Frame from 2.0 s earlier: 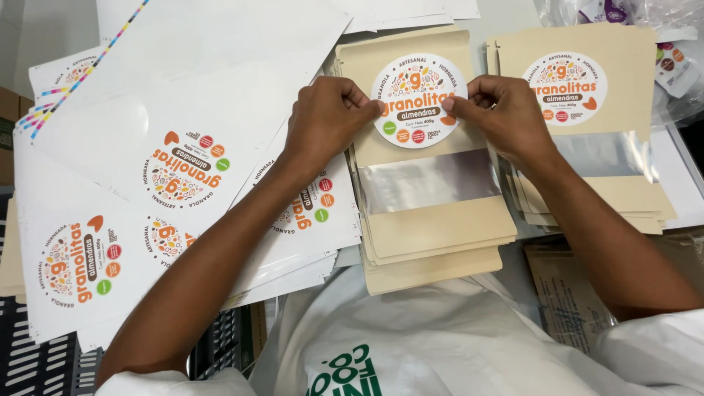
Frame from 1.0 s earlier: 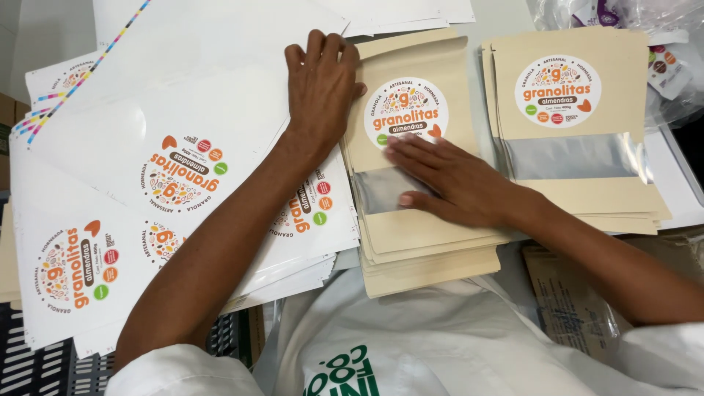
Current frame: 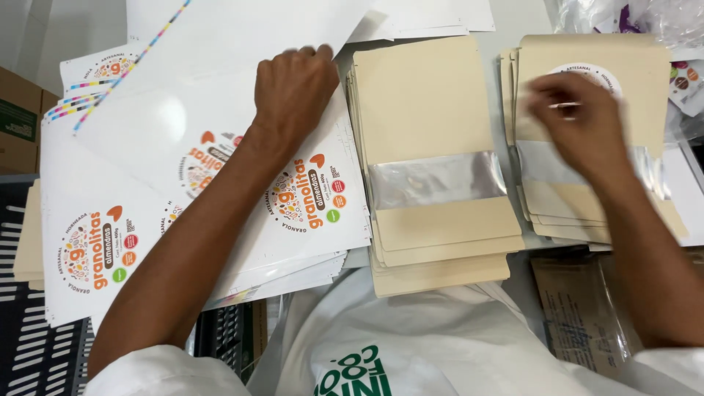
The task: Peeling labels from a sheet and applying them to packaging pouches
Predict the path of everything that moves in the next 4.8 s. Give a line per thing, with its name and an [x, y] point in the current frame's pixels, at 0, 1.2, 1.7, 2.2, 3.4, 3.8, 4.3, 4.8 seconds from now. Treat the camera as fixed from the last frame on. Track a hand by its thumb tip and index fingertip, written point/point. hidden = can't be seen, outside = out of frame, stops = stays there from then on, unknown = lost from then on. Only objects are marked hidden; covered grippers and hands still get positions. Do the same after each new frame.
round granolitas label: [216, 167] [229, 25] [366, 66] [426, 92] [420, 114] [436, 106] [580, 100] [580, 100]
round granolitas label: [305, 194] [305, 194] [305, 194] [305, 194] [305, 194] [305, 194] [305, 194] [315, 167]
round granolitas label: [202, 231] [202, 231] [202, 231] [202, 231] [202, 231] [202, 231] [202, 231] [221, 207]
round granolitas label: [97, 251] [97, 251] [97, 251] [97, 251] [97, 251] [97, 251] [97, 251] [117, 241]
kraft pouch with window: [432, 143] [432, 143] [432, 143] [432, 143] [432, 143] [442, 130] [588, 131] [591, 127]
white label backing sheet: [225, 97] [364, 33] [378, 9] stops
white label backing sheet: [181, 220] [181, 220] [181, 220] [181, 220] [181, 220] [181, 220] [181, 220] [205, 178]
left hand: [315, 69]/[317, 77] [183, 2]/[193, 28] [340, 113]/[321, 46] [391, 103]/[372, 118] [378, 84]/[365, 62] [377, 55]/[374, 30] [345, 247]/[342, 213] [352, 192]/[343, 178]
right hand: [533, 101]/[531, 91] [382, 57]/[379, 71] [390, 62]/[388, 66] [447, 103]/[459, 113] [400, 192]/[387, 145] [498, 134]/[512, 127] [639, 106]/[661, 92] [350, 179]/[345, 183]

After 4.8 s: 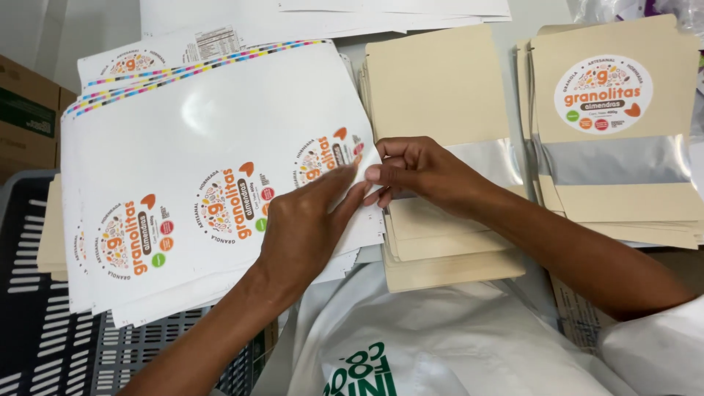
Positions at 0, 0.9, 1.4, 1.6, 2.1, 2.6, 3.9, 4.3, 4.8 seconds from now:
round granolitas label: [329, 163] [405, 104] [452, 81] [451, 85] [438, 98] [606, 76] stops
round granolitas label: [236, 204] [235, 202] [235, 202] [235, 202] [235, 202] [235, 202] [315, 175] [316, 147] [96, 69]
round granolitas label: [134, 236] [140, 248] [140, 248] [140, 248] [140, 248] [140, 248] [228, 236] [232, 211] [212, 186]
white label backing sheet: [220, 174] [222, 176] [222, 176] [222, 176] [222, 176] [222, 176] [296, 136] [291, 115] [268, 94]
left hand: [366, 188]/[357, 174] [357, 140]/[344, 86] [417, 84]/[372, 80] [408, 95]/[389, 113] [401, 108]/[381, 108] [390, 78]/[373, 45] [392, 117]/[388, 107] [335, 153]/[339, 147] [56, 73]/[63, 76]
right hand: [365, 174]/[358, 179] [459, 91]/[435, 128] [482, 86]/[488, 97] [477, 86]/[492, 103] [458, 96]/[484, 95] [415, 177]/[403, 130] [370, 181]/[364, 182] [351, 151]/[372, 178] [329, 101]/[336, 120]

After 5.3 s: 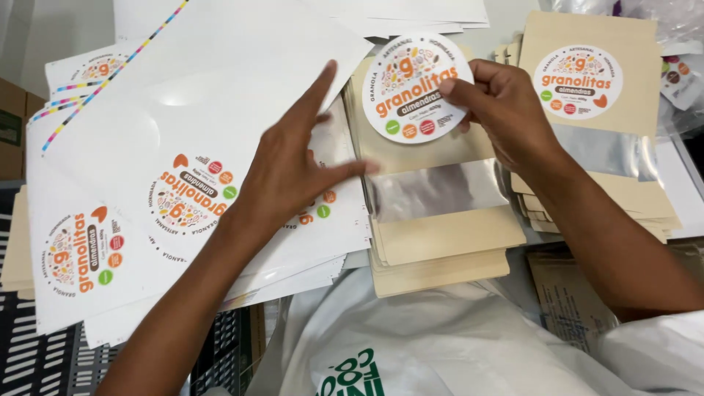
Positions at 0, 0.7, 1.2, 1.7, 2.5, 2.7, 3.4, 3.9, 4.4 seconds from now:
round granolitas label: [417, 88] [422, 118] [417, 122] [417, 122] hidden hidden hidden hidden hidden
round granolitas label: [192, 195] [192, 195] [192, 195] [192, 195] [222, 188] [302, 171] [305, 86] [316, 39] [427, 84]
white label backing sheet: [207, 116] [207, 116] [207, 116] [207, 116] [237, 105] [314, 97] [367, 45] [364, 6] [364, 6]
left hand: [370, 166]/[337, 74] [381, 120]/[371, 126] [376, 96]/[368, 70] [381, 69]/[377, 54] [350, 59]/[339, 62] [423, 60]/[414, 59] [295, 66]/[304, 78] [292, 74]/[267, 22] [392, 93]/[366, 117]
right hand: [437, 90]/[434, 91] [443, 129]/[459, 132] [429, 125]/[450, 98] [459, 186]/[458, 139] [460, 133]/[448, 122] [370, 152]/[366, 164] [380, 92]/[379, 103] [368, 15]/[355, 69] [447, 86]/[449, 91]

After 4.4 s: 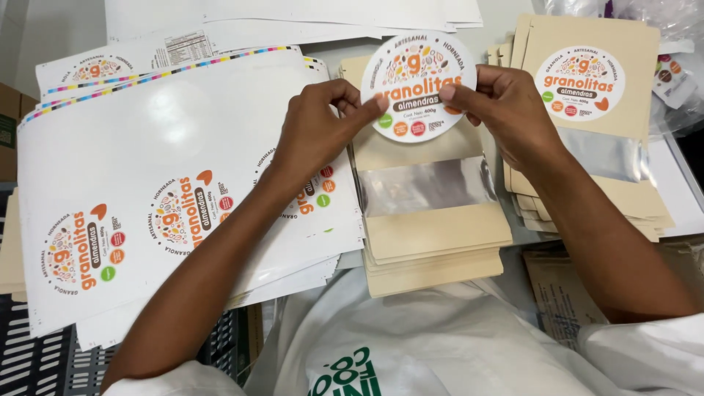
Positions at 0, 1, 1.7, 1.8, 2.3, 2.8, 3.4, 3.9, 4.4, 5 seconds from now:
round granolitas label: [419, 88] [408, 120] [425, 108] [450, 89] [563, 101] stops
round granolitas label: [295, 183] [295, 183] [295, 183] [295, 183] [295, 183] [291, 179] [287, 176] [278, 105] [418, 91] [410, 112]
round granolitas label: [192, 213] [192, 213] [192, 213] [192, 213] [192, 213] [199, 219] [196, 217] [201, 198] stops
round granolitas label: [84, 250] [84, 250] [84, 250] [84, 250] [84, 250] [97, 257] [92, 256] [101, 249] stops
kraft pouch with window: [424, 152] [424, 152] [433, 132] [457, 128] [577, 125] stops
left hand: [385, 98]/[359, 121] [367, 101]/[346, 68] [364, 42]/[356, 35] [362, 73]/[351, 44] [350, 211]/[337, 213] [331, 192]/[329, 183] [300, 175]/[302, 176] [271, 128]/[238, 78] [375, 117]/[331, 82] [370, 119]/[362, 126]
right hand: [440, 90]/[442, 94] [428, 128]/[449, 98] [486, 130]/[505, 131] [522, 104]/[548, 116] [544, 104]/[540, 105] [337, 178]/[333, 181] [348, 188]/[351, 195] [406, 116]/[386, 148] [448, 94]/[453, 105] [437, 117]/[448, 119]

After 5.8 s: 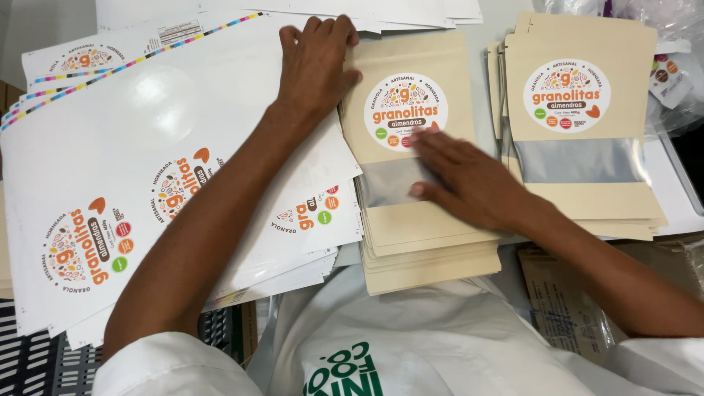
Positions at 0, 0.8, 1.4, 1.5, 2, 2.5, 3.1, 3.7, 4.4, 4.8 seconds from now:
round granolitas label: [191, 191] [191, 191] [260, 128] [272, 117] [249, 127] [243, 122] [161, 95] [377, 85] [420, 97] [410, 110]
round granolitas label: [88, 244] [88, 244] [191, 216] [191, 199] [165, 197] [166, 194] [183, 187] [189, 180] stops
white label backing sheet: [178, 167] [179, 164] [246, 121] [248, 109] [212, 106] [209, 103] [221, 98] [201, 106] stops
left hand: [357, 78]/[349, 46] [369, 134]/[343, 129] [347, 62]/[328, 44] [327, 114]/[300, 92] [258, 118]/[269, 116] [258, 120]/[267, 120] [118, 92]/[129, 103] [342, 142]/[309, 58] [383, 105]/[365, 124] [366, 118]/[360, 126]
right hand: [414, 188]/[408, 137] [524, 105]/[531, 84] [342, 132]/[347, 151] [340, 117]/[349, 127] [291, 117]/[285, 116] [284, 113]/[278, 107] [304, 90]/[310, 97] [404, 76]/[413, 84] [443, 97]/[456, 114] [436, 119]/[447, 121]

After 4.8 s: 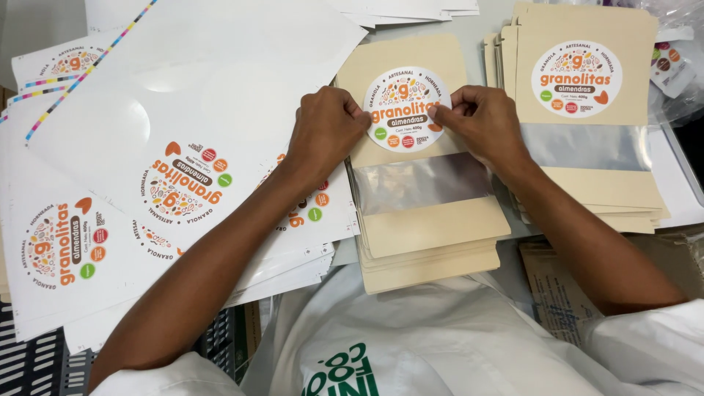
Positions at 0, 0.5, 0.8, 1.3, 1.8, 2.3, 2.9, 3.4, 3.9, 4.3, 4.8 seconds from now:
round granolitas label: [407, 109] [403, 115] [403, 115] [421, 104] [556, 100] stops
round granolitas label: [186, 184] [186, 184] [186, 184] [186, 184] [181, 186] [266, 134] [266, 111] [180, 27] [320, 52] [377, 79] [409, 80]
kraft pouch with window: [418, 145] [418, 145] [418, 145] [429, 129] [573, 122] stops
white label backing sheet: [195, 110] [195, 110] [195, 110] [195, 110] [199, 105] [320, 71] [334, 48] [336, 28] [335, 5] stops
left hand: [363, 117]/[357, 125] [355, 77]/[359, 63] [366, 79]/[351, 67] [385, 36]/[371, 33] [323, 105]/[291, 79] [374, 54]/[382, 50] [313, 128]/[307, 127] [117, 4]/[127, 46] [300, 101]/[285, 53] [346, 110]/[338, 73] [377, 92]/[353, 105]
right hand: [433, 116]/[444, 119] [412, 121]/[419, 83] [397, 193]/[378, 148] [479, 129]/[497, 119] [611, 96]/[632, 78] [382, 84]/[335, 118] [324, 112]/[323, 107] [355, 41]/[357, 56] [380, 49]/[372, 61] [422, 66]/[414, 80] [440, 83]/[448, 92]

